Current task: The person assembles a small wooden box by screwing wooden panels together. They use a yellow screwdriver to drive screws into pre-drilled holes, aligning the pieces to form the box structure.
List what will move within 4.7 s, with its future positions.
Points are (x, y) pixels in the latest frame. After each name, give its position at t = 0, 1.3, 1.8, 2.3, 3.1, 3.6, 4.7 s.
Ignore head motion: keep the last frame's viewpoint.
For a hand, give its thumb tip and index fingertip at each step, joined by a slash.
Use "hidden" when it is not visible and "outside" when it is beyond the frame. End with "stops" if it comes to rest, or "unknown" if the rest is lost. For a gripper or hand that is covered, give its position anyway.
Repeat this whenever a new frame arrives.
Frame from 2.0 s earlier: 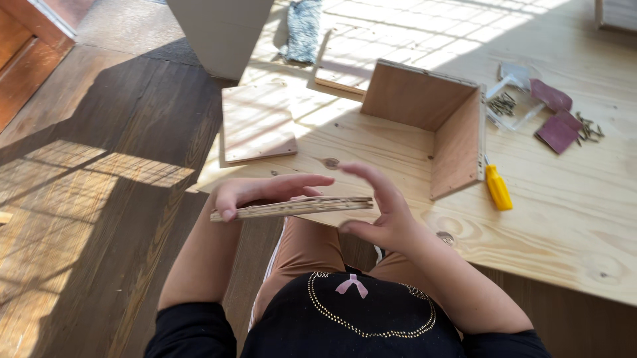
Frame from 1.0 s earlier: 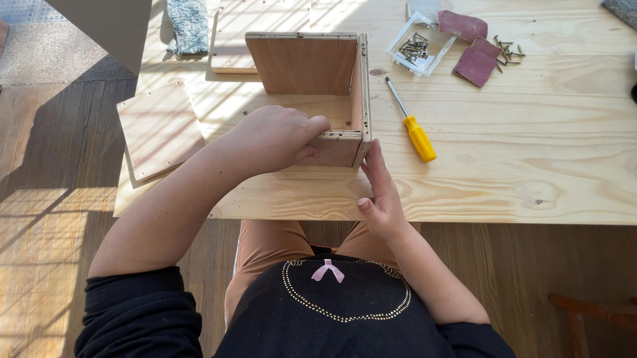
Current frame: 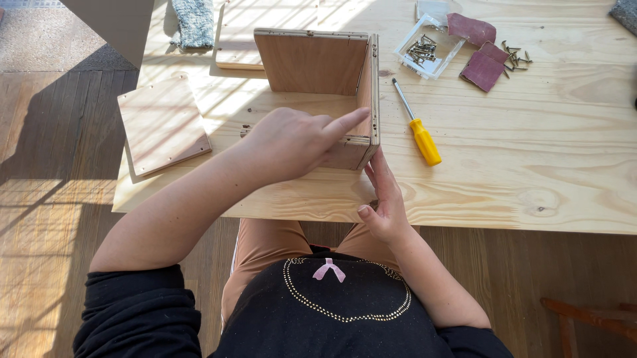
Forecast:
single plywood side panel: (324, 153) (281, 132) (281, 136) (275, 138) (274, 141) (276, 139) (281, 134)
left hand: (324, 158)/(352, 117) (350, 135)/(392, 120) (350, 135)/(392, 120) (351, 135)/(393, 123) (338, 145)/(386, 129) (342, 142)/(387, 128) (360, 144)/(386, 125)

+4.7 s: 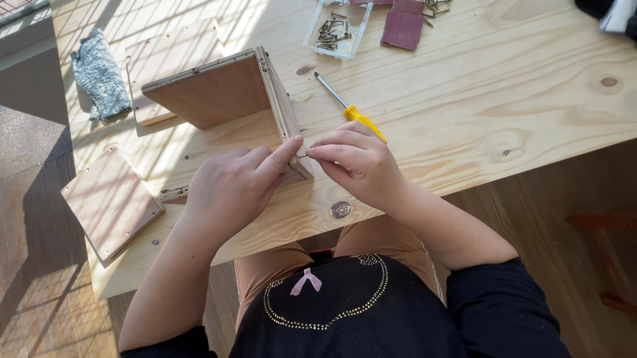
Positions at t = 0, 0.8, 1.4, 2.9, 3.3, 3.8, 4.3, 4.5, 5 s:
L-shaped plywood box assembly: (249, 101) (244, 107) (246, 103) (248, 102) (243, 103) (240, 106) stops
yellow-handled screwdriver: (352, 112) (352, 112) (396, 142) (393, 153) (398, 131) (391, 128) (389, 126) (390, 130) (396, 130)
small brass screw: (302, 156) (305, 158) (305, 158) (307, 158) (300, 159) (299, 163) (294, 164) stops
left hand: (280, 168)/(296, 141) (279, 171)/(294, 143) (277, 168)/(294, 145) (277, 168)/(295, 142) (267, 170)/(293, 148) (256, 176)/(292, 148) stops
right hand: (317, 153)/(311, 152) (335, 149)/(335, 121) (427, 146)/(423, 126) (430, 156)/(422, 134) (461, 108)/(440, 109) (434, 106)/(428, 93) (446, 109)/(433, 86) (448, 111)/(435, 89) (459, 106)/(450, 78)

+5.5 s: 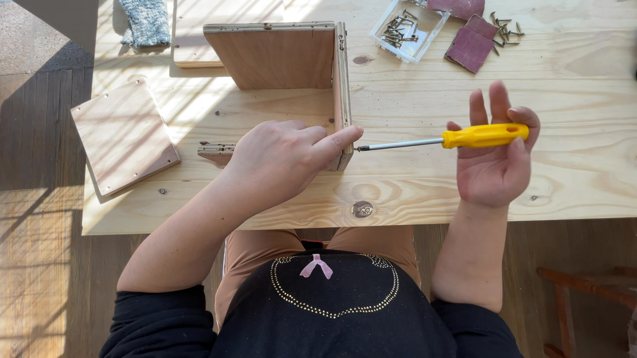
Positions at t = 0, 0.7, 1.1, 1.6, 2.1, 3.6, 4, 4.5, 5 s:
yellow-handled screwdriver: (448, 140) (443, 145) (445, 142) (441, 146) (442, 145) (439, 141) (440, 144) (498, 112) (401, 113)
left hand: (310, 152)/(354, 131) (311, 150)/(354, 131) (309, 150)/(355, 130) (309, 151)/(354, 131) (310, 152)/(354, 131) (318, 150)/(354, 128) (320, 151)/(353, 128) (320, 151)/(355, 135) (334, 160)/(347, 138)
right hand: (524, 143)/(517, 112) (522, 136)/(503, 123) (541, 155)/(511, 112) (519, 141)/(507, 112) (508, 142)/(500, 121) (493, 144)/(500, 125) (504, 149)/(496, 126) (550, 131)/(527, 121) (411, 137)/(426, 122)

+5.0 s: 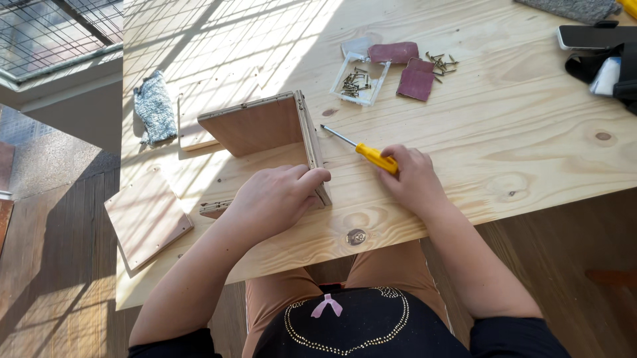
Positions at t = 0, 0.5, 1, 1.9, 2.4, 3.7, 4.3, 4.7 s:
single plywood side panel: (227, 209) (210, 198) (207, 193) (202, 200) (201, 205) (218, 212) (220, 211) (222, 208)
L-shaped plywood box assembly: (284, 134) (286, 144) (283, 140) (280, 144) (277, 148) (285, 143) stops
yellow-handled screwdriver: (363, 150) (344, 162) stops
left hand: (311, 201)/(316, 180) (283, 188)/(291, 161) (286, 184)/(297, 156) (291, 185)/(298, 157) (294, 200)/(310, 156) (305, 210)/(329, 164) (310, 205)/(334, 163) (308, 200)/(335, 160)
right hand: (381, 168)/(390, 152) (367, 87)/(368, 80) (360, 91)/(359, 89) (346, 101)/(353, 97) (333, 154)/(336, 153) (329, 157)/(325, 153) stops

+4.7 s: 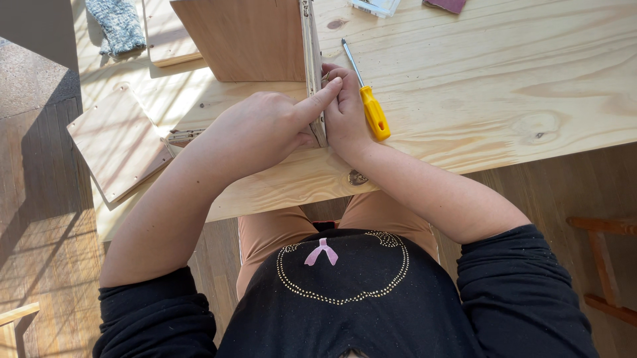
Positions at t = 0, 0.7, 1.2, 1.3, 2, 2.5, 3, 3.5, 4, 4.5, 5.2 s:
yellow-handled screwdriver: (367, 94) (367, 94) (367, 94) (367, 94) (367, 94) (367, 94) (404, 92) (415, 137) (408, 136) (406, 134) (404, 129)
small brass screw: (326, 78) (347, 75) (335, 139) stops
right hand: (329, 87)/(327, 81) (352, 82)/(355, 81) (348, 137)/(352, 142) (347, 139)/(350, 142) (339, 144)/(339, 137) (338, 144)/(339, 142) (409, 109)/(410, 94) (424, 145)/(418, 134) (422, 147)/(413, 133) (432, 147)/(431, 124) (452, 126)/(448, 105)

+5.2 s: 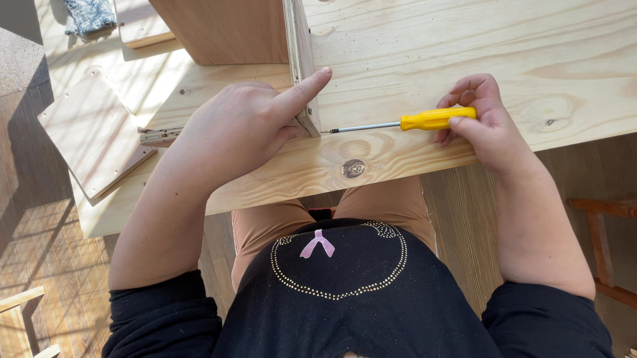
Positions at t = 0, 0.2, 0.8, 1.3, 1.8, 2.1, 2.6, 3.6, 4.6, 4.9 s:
single plywood side panel: (176, 136) (176, 134) (174, 134) (174, 129) (189, 123) (184, 125) (179, 129) stops
L-shaped plywood box assembly: (265, 39) (265, 40) (264, 41) (257, 54) (262, 56) (265, 58) (264, 60) (265, 58) (265, 35) (268, 39)
yellow-handled screwdriver: (406, 122) (407, 116) (406, 117) (405, 113) (407, 109) (406, 111) (400, 115) (394, 127) (415, 124) (398, 128)
small brass screw: (325, 131) (326, 131) (325, 132) (321, 133) (318, 134) (317, 134) (313, 136) (313, 135) (319, 132) (319, 132)
left hand: (293, 130)/(324, 73) (291, 130)/(324, 75) (292, 132)/(323, 74) (288, 122)/(325, 69) (295, 114)/(336, 70) (288, 116)/(333, 73) (285, 119)/(332, 71) (290, 124)/(330, 71) stops
right hand: (458, 114)/(454, 90) (444, 110)/(443, 98) (458, 100)/(448, 100) (450, 100)/(448, 93) (456, 91)/(455, 87) (455, 90)/(453, 90) (453, 89)/(448, 93) (451, 104)/(438, 123) (465, 119)/(458, 112) (449, 123)/(444, 116)

